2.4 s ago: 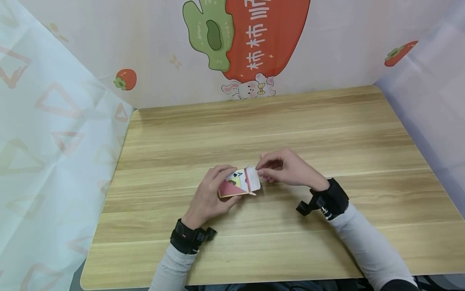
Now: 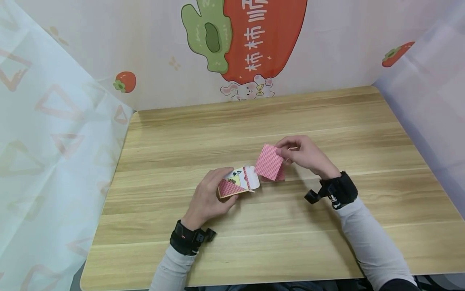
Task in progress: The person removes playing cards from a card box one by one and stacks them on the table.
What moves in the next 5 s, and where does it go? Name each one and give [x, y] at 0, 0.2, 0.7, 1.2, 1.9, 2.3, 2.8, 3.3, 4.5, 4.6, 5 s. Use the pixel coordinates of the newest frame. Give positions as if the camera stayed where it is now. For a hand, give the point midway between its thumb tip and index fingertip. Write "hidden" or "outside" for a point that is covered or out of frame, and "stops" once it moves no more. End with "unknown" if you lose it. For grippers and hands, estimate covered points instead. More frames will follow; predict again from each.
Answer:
right hand: [273, 152] [274, 150] [276, 151] [275, 154] [275, 155] [275, 155] [264, 160] [249, 180] [258, 169] [261, 166] [270, 160]

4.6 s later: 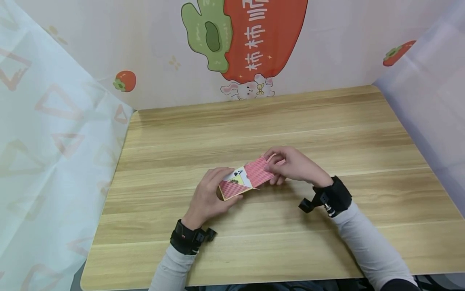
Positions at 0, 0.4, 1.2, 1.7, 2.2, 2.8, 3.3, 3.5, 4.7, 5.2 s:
red-backed playing card: [259, 171] [265, 168] [278, 161] [275, 165] stops
right hand: [261, 166] [270, 160] [277, 150] [275, 154] [275, 154] [276, 155] [274, 151] [270, 153] [250, 180] [256, 171]

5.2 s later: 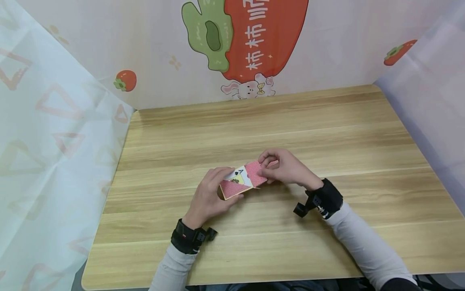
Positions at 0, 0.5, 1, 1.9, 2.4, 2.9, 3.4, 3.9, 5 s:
red-backed playing card: [255, 174] [262, 164] [272, 162] [273, 165] [273, 166] [273, 161] [273, 161] hidden hidden
red-backed playing card: hidden hidden hidden hidden hidden hidden [252, 175] [255, 173] [274, 163]
right hand: [256, 171] [268, 153] [276, 151] [273, 152] [273, 153] [269, 151] [249, 179] [255, 171] [276, 153]

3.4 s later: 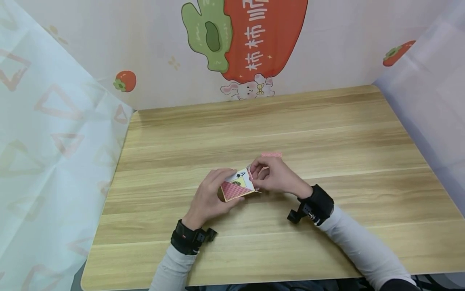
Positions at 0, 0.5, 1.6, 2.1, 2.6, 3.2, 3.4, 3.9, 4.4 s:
red-backed playing card: [252, 174] [255, 172] [274, 163] [274, 166] [274, 166] [274, 166] [274, 166] [274, 166] hidden
red-backed playing card: hidden hidden hidden hidden hidden [266, 156] [269, 154] [273, 162] [273, 164]
right hand: [249, 179] [255, 171] [276, 153] [274, 152] [249, 179] [270, 148] [276, 145] [275, 150] [274, 152]

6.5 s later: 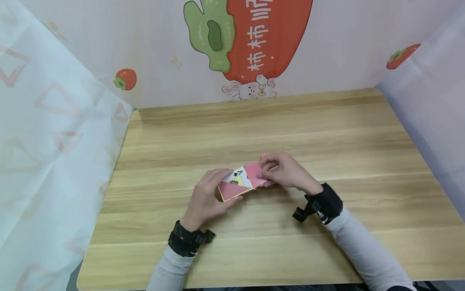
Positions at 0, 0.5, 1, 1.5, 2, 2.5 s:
red-backed playing card: [255, 175] [265, 161] [274, 158] [272, 165] [273, 167] [272, 176]
right hand: [256, 173] [273, 155] [279, 148] [275, 154] [276, 156] [256, 164]

